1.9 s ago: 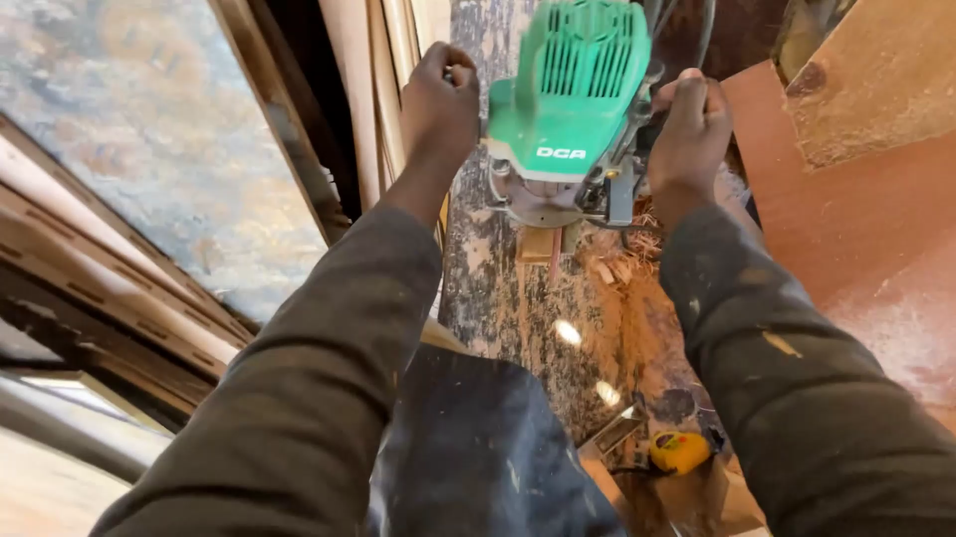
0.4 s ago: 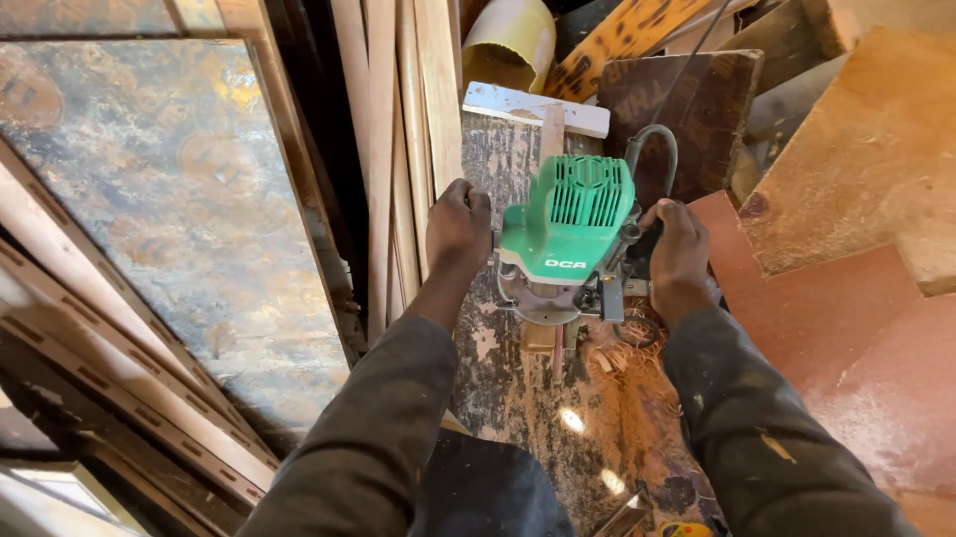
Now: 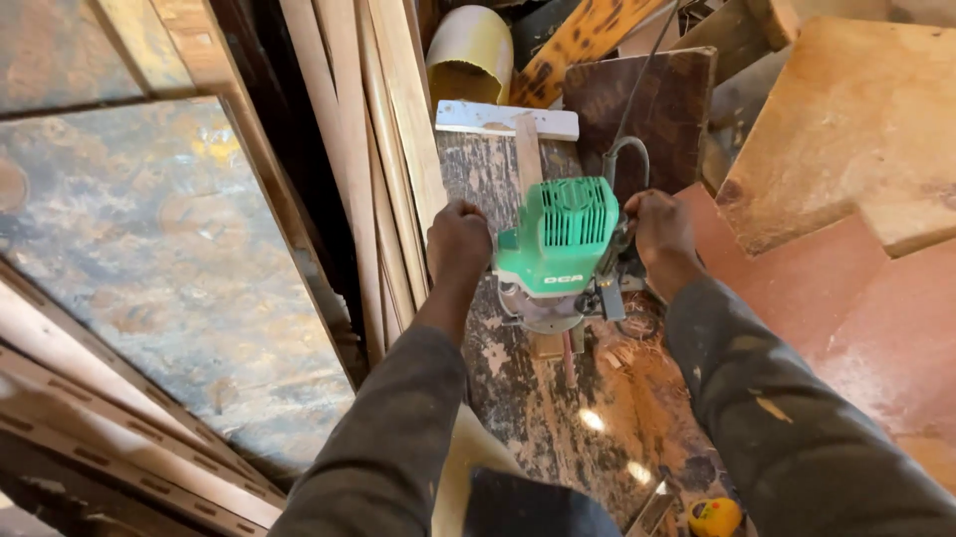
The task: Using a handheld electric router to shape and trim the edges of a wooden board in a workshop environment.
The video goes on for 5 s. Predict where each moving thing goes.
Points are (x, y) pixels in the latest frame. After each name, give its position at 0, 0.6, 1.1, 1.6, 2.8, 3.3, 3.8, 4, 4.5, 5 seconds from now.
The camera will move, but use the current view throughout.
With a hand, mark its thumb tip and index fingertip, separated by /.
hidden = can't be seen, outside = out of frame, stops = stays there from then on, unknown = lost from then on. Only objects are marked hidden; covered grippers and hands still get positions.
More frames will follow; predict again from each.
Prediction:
left hand: (472, 226)/(493, 227) (472, 222)/(485, 227) (465, 233)/(484, 227) (473, 230)/(488, 229) (474, 233)/(480, 231) (480, 231)/(486, 230) (476, 231)/(485, 231) (470, 236)/(478, 240) (476, 227)/(483, 225) (478, 233)/(483, 234)
right hand: (647, 207)/(625, 207) (650, 197)/(636, 217) (647, 201)/(644, 229) (650, 212)/(642, 224) (653, 209)/(632, 222) (650, 209)/(638, 215) (646, 218)/(628, 233) (645, 217)/(638, 239) (655, 218)/(637, 231) (654, 218)/(634, 231)

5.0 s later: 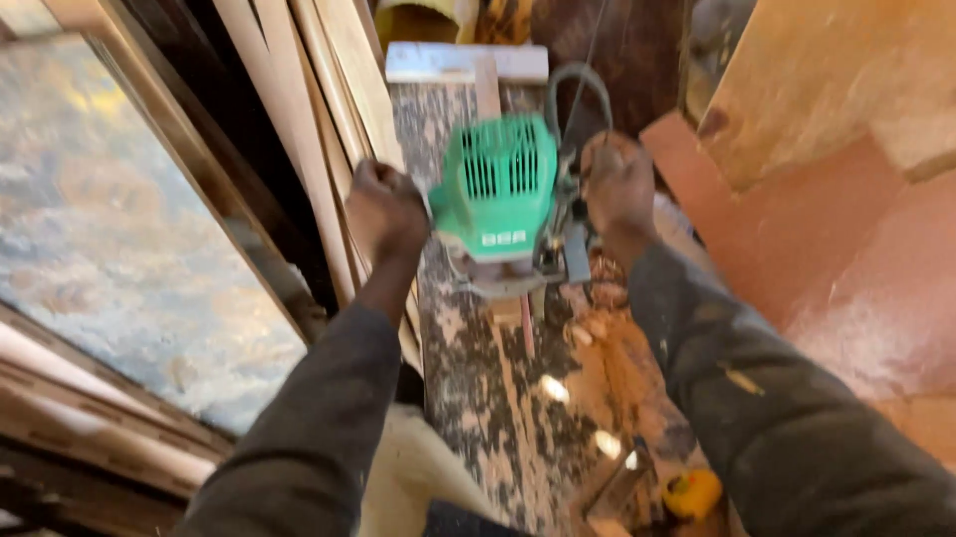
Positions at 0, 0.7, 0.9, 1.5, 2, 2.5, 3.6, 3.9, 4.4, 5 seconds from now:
green DCA electric router: (500, 203) (501, 203) (504, 199) (502, 187) (502, 179) (507, 183) (507, 199) (505, 182) stops
left hand: (387, 183)/(396, 184) (389, 186)/(402, 183) (390, 182)/(403, 179) (389, 173)/(403, 170) (385, 166)/(399, 164) (380, 164)/(394, 168) (384, 182)/(395, 186) (379, 171)/(392, 177) (376, 162)/(389, 165) (379, 162)/(394, 166)
right hand: (607, 155)/(584, 172) (598, 157)/(589, 168) (600, 152)/(589, 163) (598, 142)/(585, 154) (599, 132)/(587, 142) (606, 138)/(594, 147) (603, 146)/(595, 162) (608, 133)/(601, 153) (602, 134)/(591, 144) (596, 133)/(589, 153)

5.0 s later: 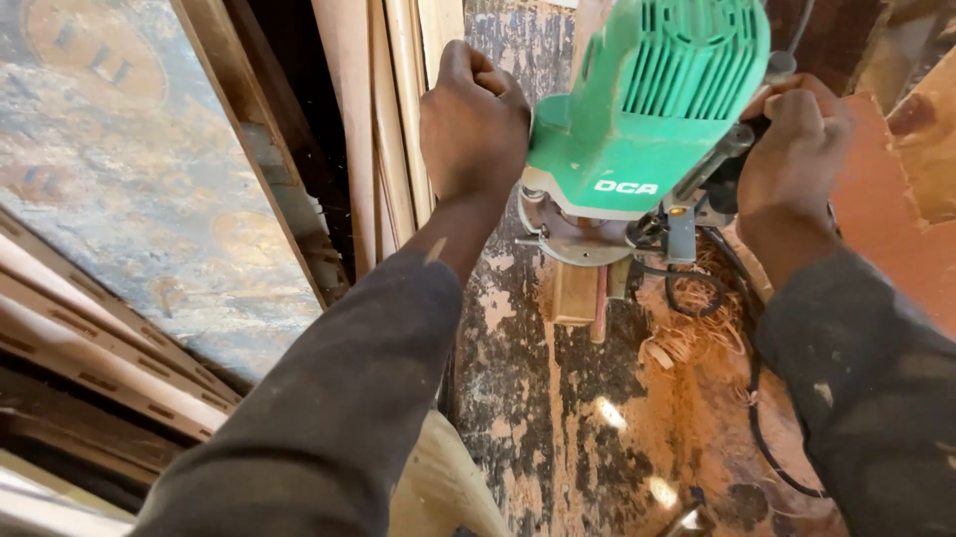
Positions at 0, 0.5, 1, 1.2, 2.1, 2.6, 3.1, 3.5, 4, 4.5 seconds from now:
green DCA electric router: (639, 140) (642, 156) (643, 140) (643, 135) (636, 151) (619, 116) (622, 128) (620, 154) (629, 155) (626, 172)
left hand: (476, 78)/(494, 89) (476, 79)/(491, 87) (477, 82)/(490, 87) (483, 67)/(496, 81) (491, 85)/(496, 91) (483, 92)/(477, 93) (469, 71)/(481, 79) (475, 80)/(489, 99) (464, 93)/(483, 107) (472, 111)/(491, 122)
right hand: (784, 97)/(763, 125) (789, 96)/(767, 126) (784, 101)/(775, 133) (800, 72)/(780, 107) (764, 106)/(744, 111) (756, 104)/(735, 123) (787, 79)/(751, 100) (774, 92)/(746, 122) (816, 95)/(776, 125) (783, 126)/(766, 144)

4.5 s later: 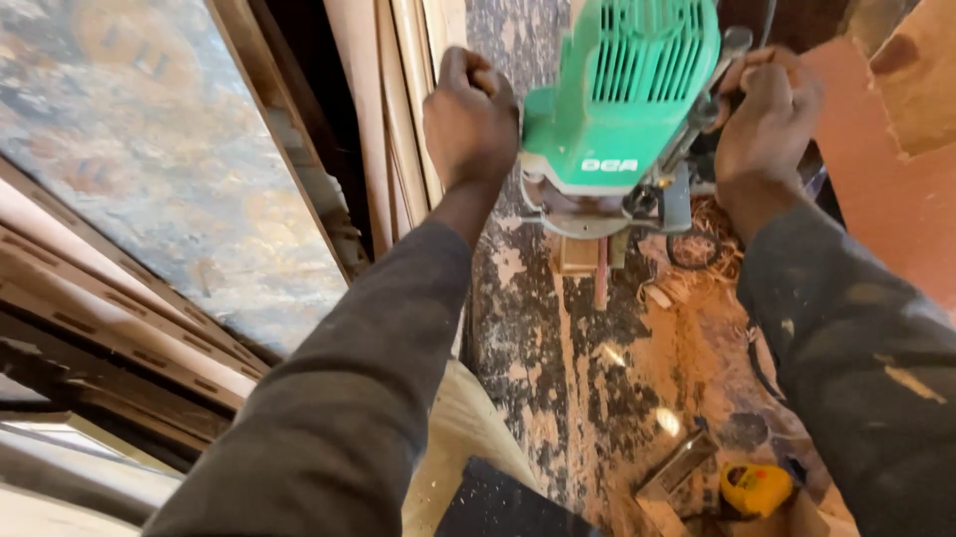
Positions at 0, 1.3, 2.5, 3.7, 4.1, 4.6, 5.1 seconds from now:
green DCA electric router: (615, 122) (619, 105) (616, 113) (617, 115) (627, 130) (608, 163) (622, 147)
left hand: (473, 74)/(491, 84) (463, 58)/(480, 69) (478, 68)/(493, 75) (444, 77)/(463, 84) (441, 87)/(459, 97) (450, 120)/(468, 128) (470, 93)/(488, 103)
right hand: (759, 69)/(744, 87) (776, 41)/(746, 63) (752, 62)/(734, 81) (776, 65)/(755, 76) (801, 60)/(789, 98) (756, 103)/(757, 135) (764, 110)/(755, 104)

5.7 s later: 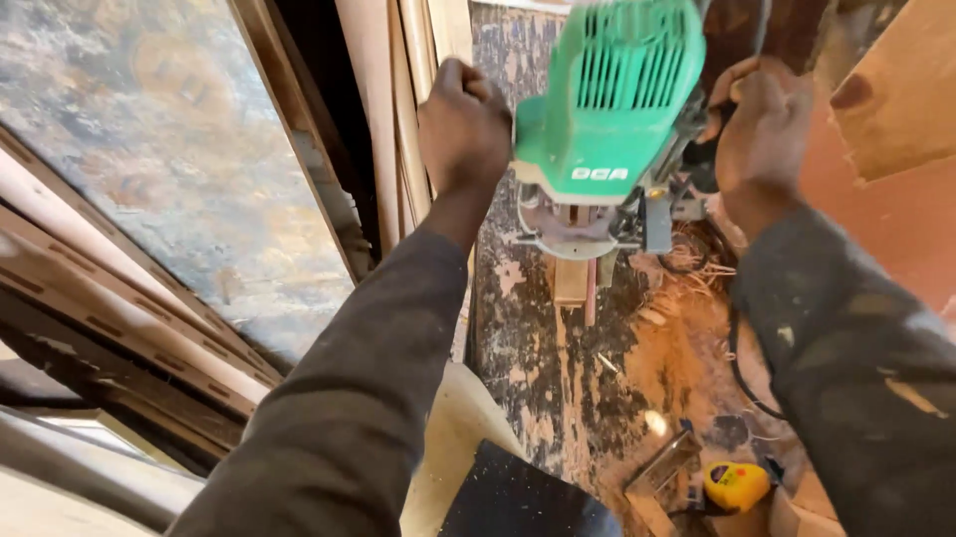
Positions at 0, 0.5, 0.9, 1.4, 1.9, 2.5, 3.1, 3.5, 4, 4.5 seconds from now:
green DCA electric router: (603, 131) (600, 173) (606, 172) (599, 175) (590, 182) (594, 180) (598, 140) (602, 134) (622, 107) (617, 104)
left hand: (466, 88)/(484, 100) (462, 128)/(477, 138) (467, 138)/(481, 144) (458, 136)/(472, 145) (463, 139)/(476, 151) (470, 136)/(484, 145) (474, 106)/(489, 114) (478, 83)/(492, 94) (487, 67)/(503, 80) (493, 63)/(501, 60)
right hand: (749, 78)/(726, 101) (727, 120)/(718, 139) (721, 137)/(705, 146) (730, 118)/(718, 140) (723, 129)/(716, 147) (723, 145)/(719, 135) (711, 105)/(701, 122) (732, 81)/(722, 97) (756, 68)/(733, 86) (749, 53)/(716, 57)

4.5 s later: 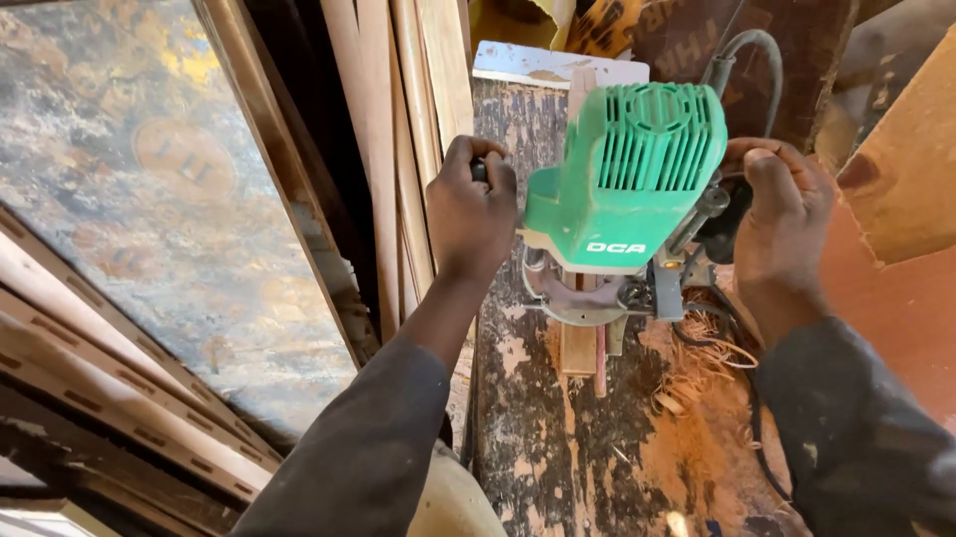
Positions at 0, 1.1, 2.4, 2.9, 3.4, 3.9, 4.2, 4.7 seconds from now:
green DCA electric router: (621, 203) (606, 146) (629, 412) (612, 229) (610, 190) (609, 210) (621, 210) (616, 186)
narrow wooden board: (578, 348) (575, 317) hidden (583, 384) stops
left hand: (493, 165)/(501, 161) (594, 377)/(544, 347) unknown
right hand: (754, 157)/(719, 157) (714, 116)/(722, 130) (759, 390)/(760, 397) (756, 179)/(710, 209) (718, 140)/(711, 166) (726, 169)/(715, 195) (733, 163)/(725, 177) (722, 144)/(698, 158)

